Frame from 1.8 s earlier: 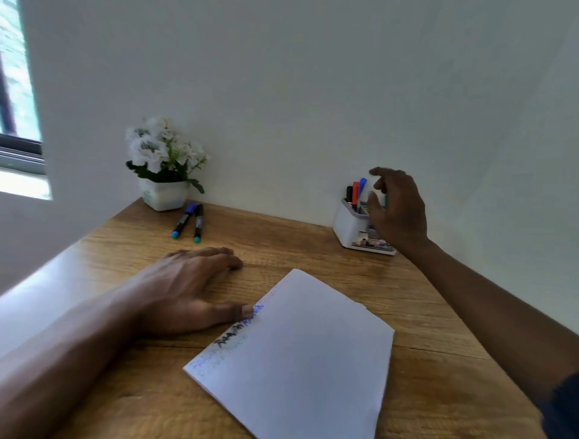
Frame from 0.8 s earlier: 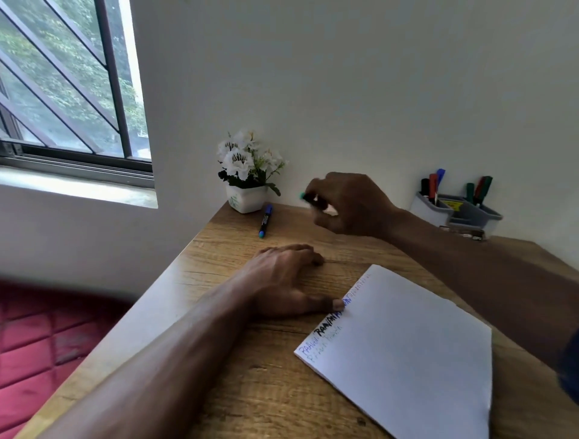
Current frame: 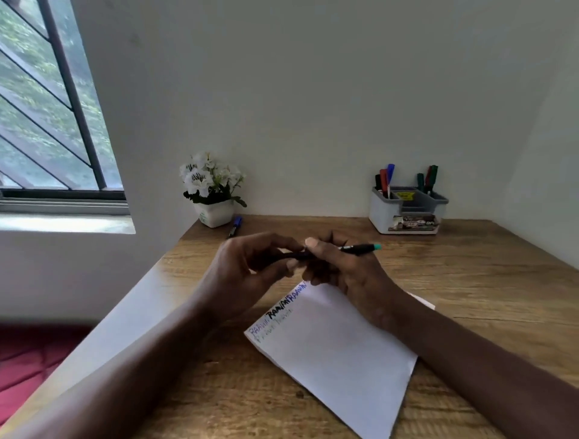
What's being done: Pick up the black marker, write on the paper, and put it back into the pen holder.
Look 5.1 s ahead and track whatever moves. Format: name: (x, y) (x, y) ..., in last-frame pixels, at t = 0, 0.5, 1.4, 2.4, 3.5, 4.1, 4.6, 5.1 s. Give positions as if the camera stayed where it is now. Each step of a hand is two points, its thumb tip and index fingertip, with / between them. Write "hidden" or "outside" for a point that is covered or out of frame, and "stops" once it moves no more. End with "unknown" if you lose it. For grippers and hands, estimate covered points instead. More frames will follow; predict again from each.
black marker with green end: (337, 252) (327, 258) (357, 251) (347, 270) (309, 286) (315, 286) (315, 285) (309, 285)
black marker cap: (285, 256) (286, 257) (256, 255) (262, 265) stops
left hand: (296, 263)/(301, 248) (285, 255)/(294, 260) (261, 264)/(261, 251) (292, 293)/(256, 245) (291, 294)/(258, 246) stops
right hand: (308, 243)/(306, 251) (310, 245)/(292, 247) (338, 228)/(317, 247) (315, 255)/(301, 268) (302, 303)/(312, 305) (301, 303)/(310, 303) (302, 298)/(313, 301) (302, 296)/(310, 301)

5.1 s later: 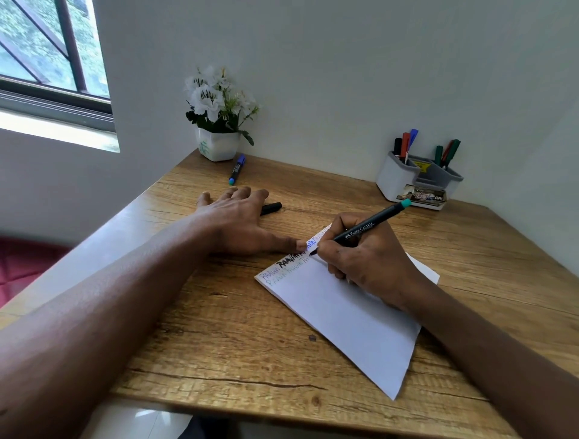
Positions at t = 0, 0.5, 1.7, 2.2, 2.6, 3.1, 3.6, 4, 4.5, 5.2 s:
black marker with green end: (362, 227) (365, 227) (380, 217) (374, 216) (385, 206) (378, 212) (369, 210) (368, 205) (367, 185) (462, 150)
black marker cap: (271, 208) (271, 208) (271, 208) (270, 209) (298, 187) (315, 203) (325, 208) (323, 206) (356, 158) (481, 123)
left hand: (304, 242)/(267, 191) (303, 242)/(267, 191) (301, 231)/(269, 187) (280, 212)/(275, 201) (294, 186)/(295, 191) (313, 200)/(315, 200) (315, 214)/(322, 210) (316, 209)/(321, 207) (317, 214)/(298, 191) (316, 232)/(293, 201)
right hand: (317, 244)/(327, 250) (318, 245)/(329, 250) (335, 221)/(332, 229) (340, 202)/(321, 213) (363, 199)/(339, 196) (345, 204)/(336, 203) (340, 206)/(333, 210) (339, 196)/(328, 207) (410, 157)/(355, 161) (451, 147)/(462, 143)

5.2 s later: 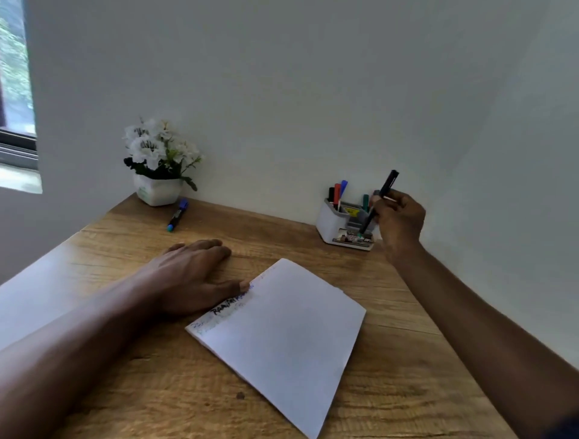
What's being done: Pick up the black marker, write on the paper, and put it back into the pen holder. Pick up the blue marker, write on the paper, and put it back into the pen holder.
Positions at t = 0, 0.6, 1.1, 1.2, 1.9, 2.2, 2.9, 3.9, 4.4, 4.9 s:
black marker with green end: (379, 201) (378, 195) (391, 189) (388, 193) (375, 200) (369, 203) stops
black marker cap: (390, 181) (390, 180) (409, 173) (401, 176) hidden hidden hidden hidden hidden hidden
blue marker: (176, 215) (176, 215) (176, 215) (176, 215) (176, 215) (176, 215) (208, 188) (284, 243) (274, 241) (294, 244)
blue marker cap: (183, 205) (183, 205) (183, 205) (183, 205) (183, 205) (183, 205) hidden (243, 245) (228, 240) (212, 251)
left hand: (248, 283)/(233, 247) (247, 282)/(237, 243) (246, 281)/(239, 244) (245, 280)/(238, 245) (250, 277)/(237, 244) (246, 280)/(235, 246) (245, 278)/(234, 242) (246, 246)/(254, 255) (232, 233)/(248, 240) (227, 254)/(219, 251)
right hand: (370, 199)/(378, 195) (377, 194)/(392, 171) (401, 181)/(415, 160) (395, 186)/(406, 163) (354, 191)/(352, 175) (243, 213)/(231, 205) (211, 198)/(206, 186) (267, 231)/(250, 240) (274, 229)/(250, 234) (292, 226)/(271, 246)

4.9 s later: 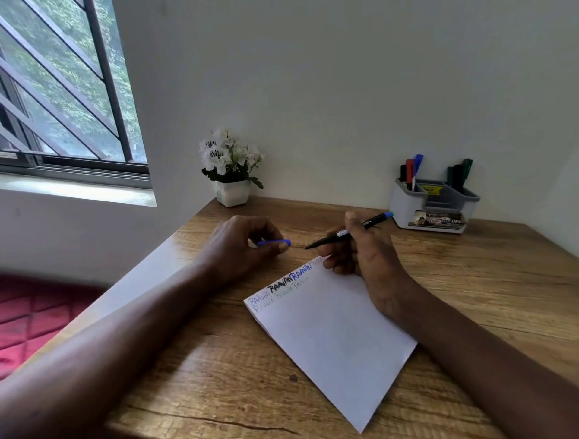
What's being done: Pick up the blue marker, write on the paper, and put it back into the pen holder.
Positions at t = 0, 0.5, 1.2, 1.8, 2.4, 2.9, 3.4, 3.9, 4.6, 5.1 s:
blue marker: (351, 230) (343, 234) (362, 255) (349, 250) (346, 252) (349, 252) (352, 250) stops
blue marker cap: (275, 243) (275, 248) (274, 256) stops
left hand: (286, 245)/(279, 242) (290, 248)/(271, 226) (292, 278)/(259, 234) (288, 278)/(258, 234) (287, 278)/(259, 236) (288, 277)/(260, 237) stops
right hand: (348, 212)/(329, 234) (340, 215)/(318, 238) (317, 256)/(310, 265) (316, 277)/(321, 276) (311, 276)/(316, 276) (315, 277)/(322, 277) (316, 274)/(323, 277) (315, 271)/(321, 273) (320, 269)/(326, 272) (321, 267)/(325, 271)

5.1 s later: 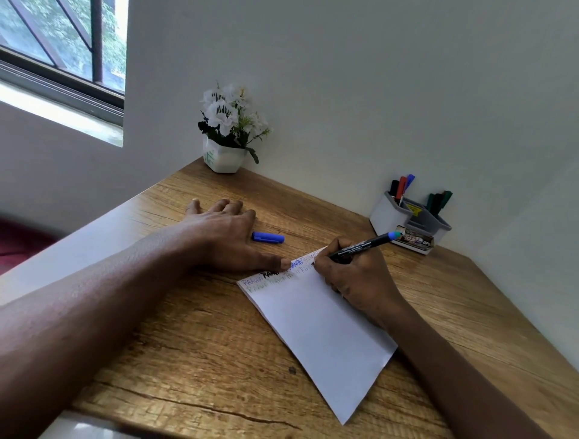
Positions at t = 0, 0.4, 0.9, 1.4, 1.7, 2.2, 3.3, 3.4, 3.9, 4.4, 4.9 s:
blue marker: (358, 249) (379, 246) (374, 245) (382, 243) (373, 246) (355, 247) (366, 227) (367, 223) (389, 224) (475, 189) (455, 197)
blue marker cap: (268, 237) (268, 237) (268, 239) (297, 222) (299, 231) (311, 239) (325, 215) (335, 207) (399, 187) (495, 171) (464, 185)
left hand: (286, 262)/(254, 218) (288, 258)/(256, 220) (278, 242)/(279, 231) (294, 222)/(297, 227) (298, 226)/(303, 234) (309, 236)/(310, 237) (306, 216)/(294, 225) (305, 222)/(289, 217) (297, 245)/(273, 214) (291, 244)/(275, 212) (290, 243)/(275, 211)
right hand: (317, 260)/(322, 265) (330, 241)/(331, 245) (347, 231)/(325, 231) (357, 230)/(335, 228) (346, 235)/(329, 235) (329, 239)/(322, 240) (360, 207)/(334, 214) (383, 203)/(340, 205) (391, 215)/(392, 204) (477, 185)/(510, 160) (452, 201)/(473, 178)

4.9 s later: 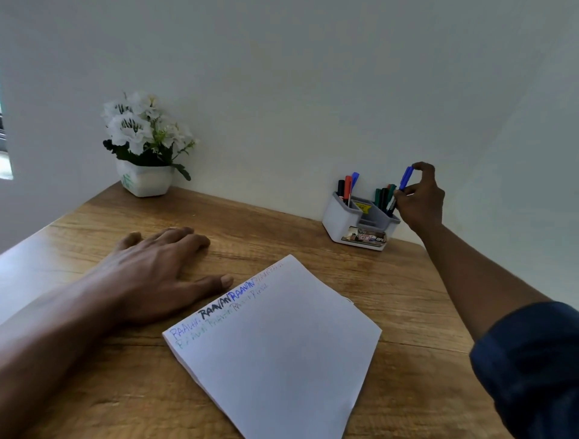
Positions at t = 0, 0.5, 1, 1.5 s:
blue marker cap: (406, 177) (394, 194) stops
white paper with writing: (279, 348) (279, 348) (279, 348) (289, 323)
left hand: (228, 277)/(213, 235) (231, 276)/(214, 235) (255, 265)/(229, 218) (312, 399)/(259, 307)
right hand: (397, 195)/(413, 169) (388, 204)/(404, 184) (318, 303)/(315, 258) (305, 343)/(310, 297)

